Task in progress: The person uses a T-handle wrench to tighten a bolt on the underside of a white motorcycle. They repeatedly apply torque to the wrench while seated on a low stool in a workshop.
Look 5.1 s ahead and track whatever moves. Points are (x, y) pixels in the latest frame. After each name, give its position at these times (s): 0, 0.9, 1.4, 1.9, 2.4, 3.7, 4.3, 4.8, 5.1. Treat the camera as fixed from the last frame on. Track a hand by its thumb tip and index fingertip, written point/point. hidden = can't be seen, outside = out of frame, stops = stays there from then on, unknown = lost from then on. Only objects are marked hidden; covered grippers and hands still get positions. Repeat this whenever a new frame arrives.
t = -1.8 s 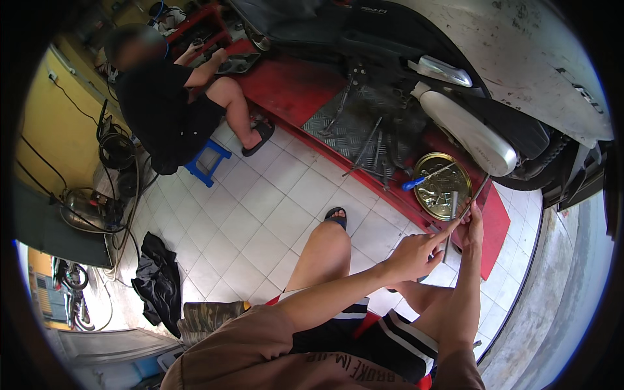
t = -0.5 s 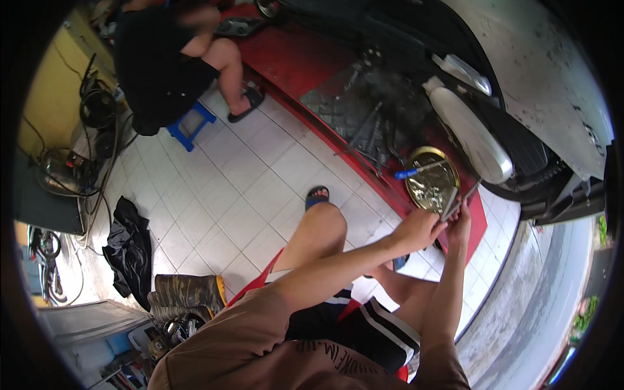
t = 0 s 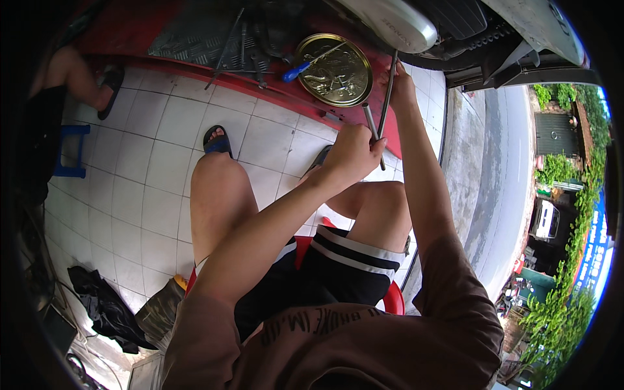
metal T-handle wrench: (386, 104) (381, 111) (381, 105) (339, 130) (346, 138) (412, 100) (428, 104) (435, 106) (428, 102)
left hand: (382, 141)/(369, 149) (375, 157)/(361, 160) (372, 155)/(358, 157) (342, 157)/(323, 158) (357, 164)/(357, 141) (401, 156)/(395, 147) (437, 154)/(414, 153) (424, 121)/(420, 117) (372, 127)/(370, 112)
right hand: (395, 62)/(391, 56) (395, 59)/(391, 55) (392, 54)/(387, 55) (348, 81)/(342, 82) (347, 114)/(339, 122) (411, 88)/(398, 103) (418, 83)/(403, 99) (432, 117)/(413, 117) (434, 117)/(416, 116)

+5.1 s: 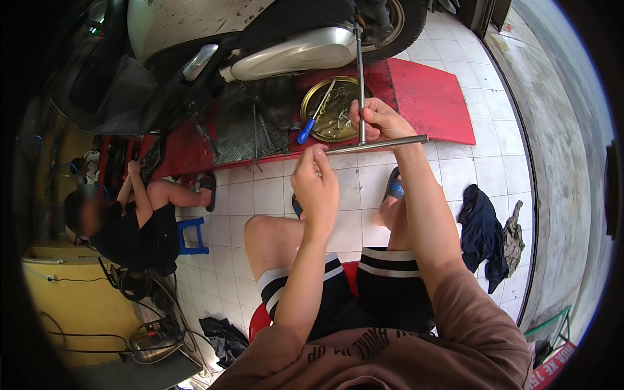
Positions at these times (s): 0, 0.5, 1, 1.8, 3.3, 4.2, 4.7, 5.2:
left hand: (327, 156)/(323, 144) (399, 182)/(376, 141) (372, 150)/(364, 155) (393, 169)/(356, 125) (396, 182)/(360, 147) (392, 184)/(354, 151) (408, 192)/(384, 141) (408, 187)/(379, 133)
right hand: (367, 109)/(358, 120) (377, 94)/(367, 105) (381, 95)/(368, 106) (370, 94)/(360, 102) (380, 91)/(364, 97) (367, 90)/(355, 97) (374, 84)/(362, 91) (378, 82)/(365, 87)

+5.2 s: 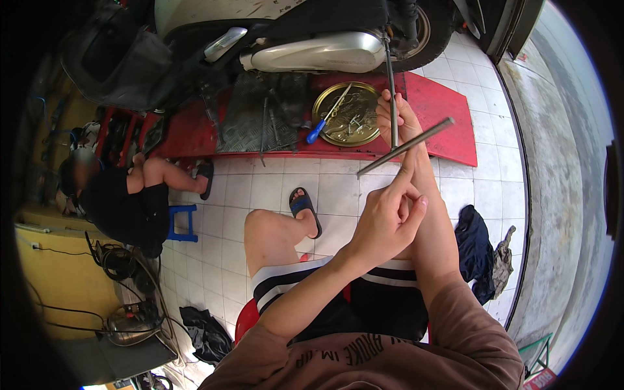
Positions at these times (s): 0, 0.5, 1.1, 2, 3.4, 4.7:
metal T-handle wrench: (393, 107) (385, 109) (384, 111) (390, 125) (359, 145) (297, 110)
left hand: (419, 199)/(398, 143) (404, 188)/(370, 140) (388, 182)/(379, 168) (390, 164)/(398, 175) (385, 213)/(372, 212) (288, 141)/(308, 163)
right hand: (399, 93)/(385, 97) (392, 94)/(380, 96) (392, 93)/(379, 96) (389, 50)/(393, 45) (334, 97)/(328, 96) (303, 126)/(297, 131)

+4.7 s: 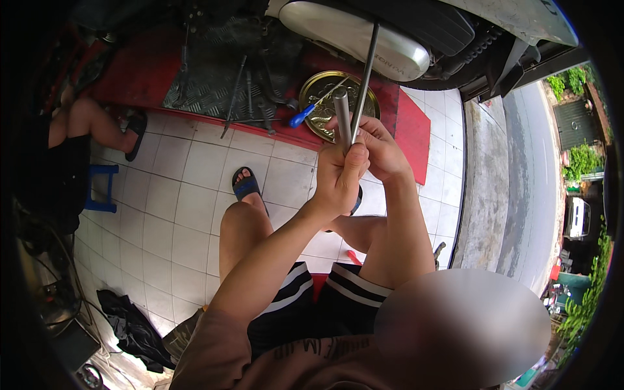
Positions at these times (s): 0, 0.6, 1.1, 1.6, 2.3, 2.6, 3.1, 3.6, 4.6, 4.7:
metal T-handle wrench: (360, 102) (360, 105) (368, 96) (354, 96) (347, 93) (373, 95) (375, 100) (377, 100) (368, 99) (374, 99)
left hand: (353, 143)/(349, 171) (327, 125)/(402, 120) (374, 202)/(356, 159) (381, 211)/(374, 155) (350, 166)/(352, 146) (354, 182)/(331, 141) (357, 190)/(337, 142) (357, 192)/(372, 151) (344, 174)/(303, 122) (361, 193)/(339, 143)
right hand: (356, 124)/(332, 122) (361, 119)/(344, 124) (382, 104)/(363, 112) (368, 89)/(354, 100) (345, 132)/(330, 133) (386, 115)/(370, 122) (397, 106)/(375, 116) (396, 99)/(377, 109) (390, 90)/(370, 102) (394, 88)/(374, 99)

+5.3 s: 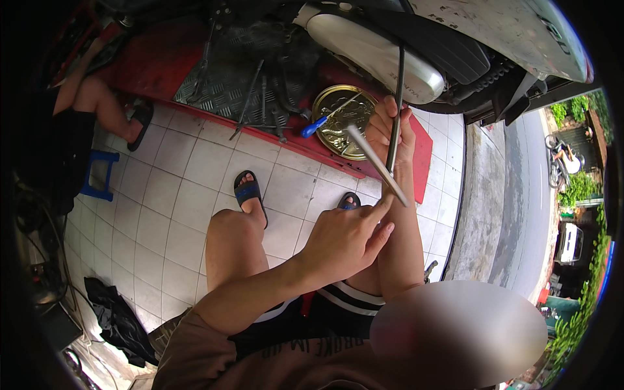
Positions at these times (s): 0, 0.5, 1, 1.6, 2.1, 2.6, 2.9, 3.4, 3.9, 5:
metal T-handle wrench: (396, 121) (399, 124) (388, 125) (389, 123) (389, 123) (395, 127) (397, 126) (394, 127) (379, 121) (388, 193)
left hand: (384, 224)/(383, 180) (384, 224)/(384, 186) (359, 182)/(351, 158) (382, 204)/(371, 165) (386, 223)/(373, 165) (386, 227)/(396, 180) (371, 213)/(365, 179) (370, 195)/(357, 158) (370, 183)/(360, 188) (399, 244)/(384, 254)
right hand: (411, 108)/(392, 113) (414, 106)/(396, 111) (406, 112)/(386, 118) (400, 144)/(379, 149) (403, 130)/(382, 136) (412, 126)/(390, 129) (417, 121)/(394, 127) (413, 114)/(391, 121) (395, 105)/(375, 104) (373, 126)/(377, 110)

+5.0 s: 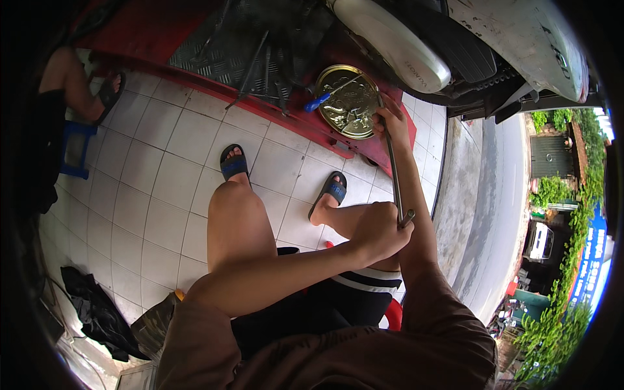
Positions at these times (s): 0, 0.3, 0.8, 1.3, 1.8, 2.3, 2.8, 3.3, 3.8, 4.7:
metal T-handle wrench: (394, 171) (378, 172) (377, 166) (395, 107) (378, 80) (363, 70) (360, 62) (357, 57) (357, 65) (362, 69)
left hand: (407, 219)/(391, 229) (398, 204)/(387, 224) (403, 199)/(390, 210) (408, 164)/(385, 176) (381, 118)/(368, 143) (345, 85)/(358, 107) (372, 118)/(385, 100) (387, 173)/(375, 127) (339, 118)/(326, 127) (347, 123)/(332, 87)
right hand: (379, 107)/(382, 93) (355, 126)/(354, 116) (352, 122)/(352, 122) (393, 53)/(384, 40) (380, 30)/(379, 24) (370, 24)/(364, 20) (356, 84)/(341, 93) (359, 60)/(343, 67) (357, 74)/(341, 83) (370, 62)/(352, 75)

